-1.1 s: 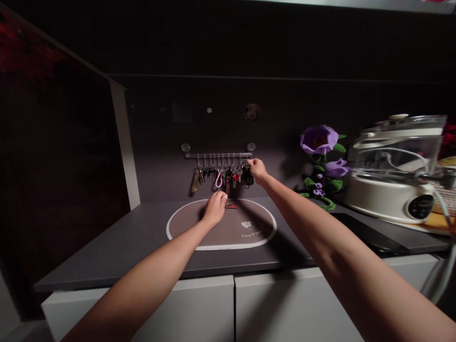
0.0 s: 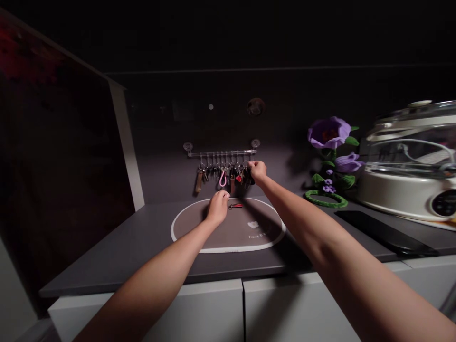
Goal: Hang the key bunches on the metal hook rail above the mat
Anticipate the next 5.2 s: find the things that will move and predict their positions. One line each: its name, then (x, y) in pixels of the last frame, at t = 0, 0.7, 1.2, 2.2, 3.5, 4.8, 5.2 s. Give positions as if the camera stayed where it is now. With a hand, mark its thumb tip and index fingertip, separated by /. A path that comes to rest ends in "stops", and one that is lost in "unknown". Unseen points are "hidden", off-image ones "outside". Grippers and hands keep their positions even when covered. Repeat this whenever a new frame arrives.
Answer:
small red key bunch: (236, 206) (236, 206) (235, 207) (233, 208) (243, 199) (257, 168) (257, 171)
left hand: (227, 195)/(230, 198) (228, 202)/(232, 200) (227, 207)/(234, 205) (231, 200)/(232, 198) (232, 198)/(234, 201) (232, 199)/(233, 204) (233, 205)/(228, 188)
right hand: (249, 162)/(248, 165) (249, 181)/(247, 179) (241, 203)/(241, 206) (236, 203)/(236, 202) (243, 191)/(243, 192) (254, 165)/(256, 166) (254, 172)/(256, 166)

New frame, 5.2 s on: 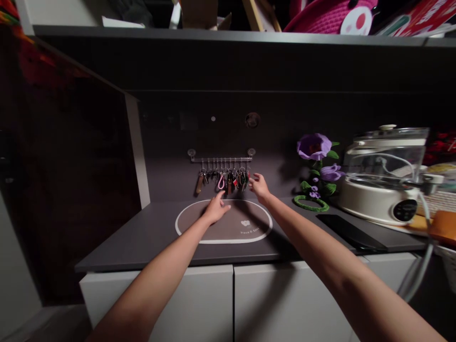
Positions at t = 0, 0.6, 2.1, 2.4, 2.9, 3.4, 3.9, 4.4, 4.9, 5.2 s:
key bunch with tan strap: (200, 182) (200, 182) hidden hidden hidden hidden (198, 210) hidden hidden hidden
key bunch with pink loop: (221, 181) (221, 181) (222, 182) (223, 181) (225, 164) (218, 200) (212, 217) (209, 219) stops
key bunch with brown leather strap: (229, 184) (229, 184) hidden (225, 188) (222, 199) (220, 211) (223, 219) hidden hidden hidden
key bunch with red tag: (235, 183) (235, 183) (230, 180) (232, 177) (232, 158) (225, 194) (229, 212) hidden hidden hidden
key bunch with black and green fob: (243, 181) (243, 181) (237, 178) (235, 182) (233, 189) (230, 196) (236, 210) hidden hidden hidden
small red key bunch: (249, 181) (249, 181) hidden hidden hidden (234, 184) (243, 204) hidden hidden hidden
left hand: (229, 206)/(225, 191) (216, 232)/(202, 195) (208, 166)/(218, 170) (209, 166)/(218, 166) unknown
right hand: (248, 178)/(250, 172) (235, 224)/(244, 191) (244, 169)/(243, 168) (246, 170)/(244, 170) (246, 155)/(243, 156) (230, 182)/(228, 184) (245, 208)/(238, 206) (231, 185)/(234, 210) (238, 194)/(240, 217) (221, 185)/(218, 203)

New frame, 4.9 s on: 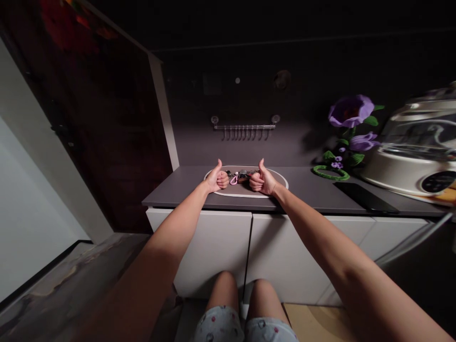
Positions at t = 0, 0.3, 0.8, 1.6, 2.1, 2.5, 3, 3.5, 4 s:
left hand: (219, 160)/(218, 176) (227, 151)/(228, 163) (225, 167)/(227, 167) (224, 171)/(225, 174) (223, 162)/(224, 164) (221, 157)/(221, 157) (221, 157)/(221, 157) (225, 159)/(226, 157) (227, 157)/(227, 158)
right hand: (262, 160)/(262, 179) (246, 151)/(242, 166) (230, 161)/(229, 162) (230, 171)/(227, 171) (233, 167)/(229, 167) (231, 159)/(228, 158) (230, 157)/(229, 158) (233, 154)/(232, 157) (229, 155)/(229, 157)

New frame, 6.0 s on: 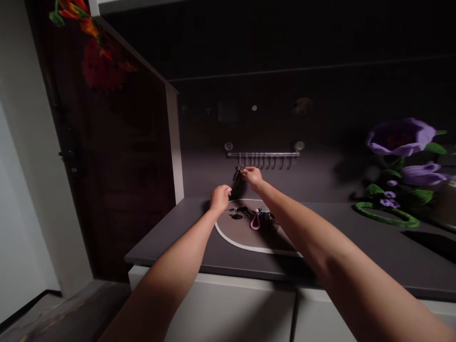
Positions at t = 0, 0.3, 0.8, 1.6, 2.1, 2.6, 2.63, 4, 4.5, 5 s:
small silver key bunch: hidden hidden hidden (237, 208) (239, 201) (241, 198) (241, 198) (245, 170) stops
left hand: (228, 189)/(232, 192) (232, 192)/(236, 195) (233, 203)/(238, 202) (235, 205)/(237, 206) (239, 196)/(240, 195) (242, 193)/(240, 192) (242, 193)/(241, 192) (240, 198)/(242, 200) stops
right hand: (241, 170)/(241, 170) (242, 177)/(242, 174) (245, 205)/(241, 205) (242, 209)/(239, 209) (241, 203)/(240, 202) (242, 195)/(242, 197) (242, 195)/(242, 197) (248, 164)/(248, 166) (247, 167)/(247, 168) (248, 169)/(249, 170)

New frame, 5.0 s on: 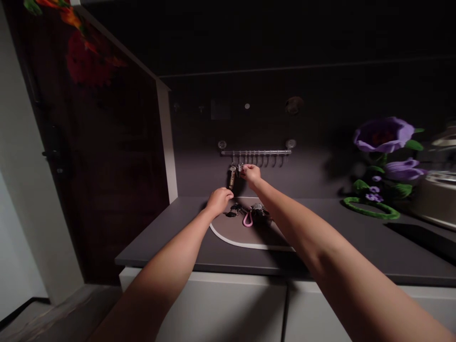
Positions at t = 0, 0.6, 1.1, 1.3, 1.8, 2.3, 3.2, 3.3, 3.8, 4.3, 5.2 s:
black-headed key bunch: hidden hidden hidden hidden hidden (235, 207) (235, 197) (235, 198) (236, 197) (243, 191) (245, 167)
right hand: (242, 167)/(243, 167) (243, 179)/(243, 177) (244, 201)/(241, 201) (243, 204)/(240, 204) (242, 206)/(240, 205) (242, 205)/(239, 204) (238, 193)/(237, 193) (238, 193)/(236, 194) (238, 193)/(237, 194) (244, 187)/(243, 188) (248, 162)/(245, 162)

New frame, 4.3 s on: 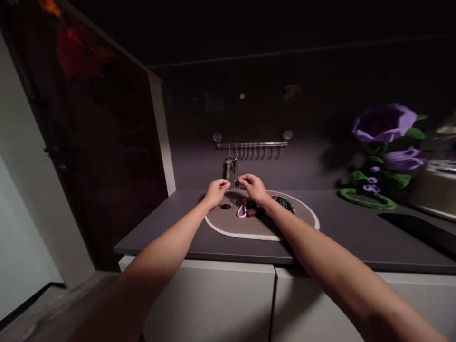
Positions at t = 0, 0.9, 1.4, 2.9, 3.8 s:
black-headed key bunch: (237, 183) (241, 160) stops
left hand: (230, 184)/(231, 185) (232, 189)/(235, 192) (231, 189)/(234, 192) (232, 205)/(232, 204) (231, 192)/(230, 192)
right hand: (239, 179)/(238, 181) (244, 155)/(241, 154) (243, 157)/(241, 158) (238, 197)/(237, 199) (234, 201)/(233, 201)

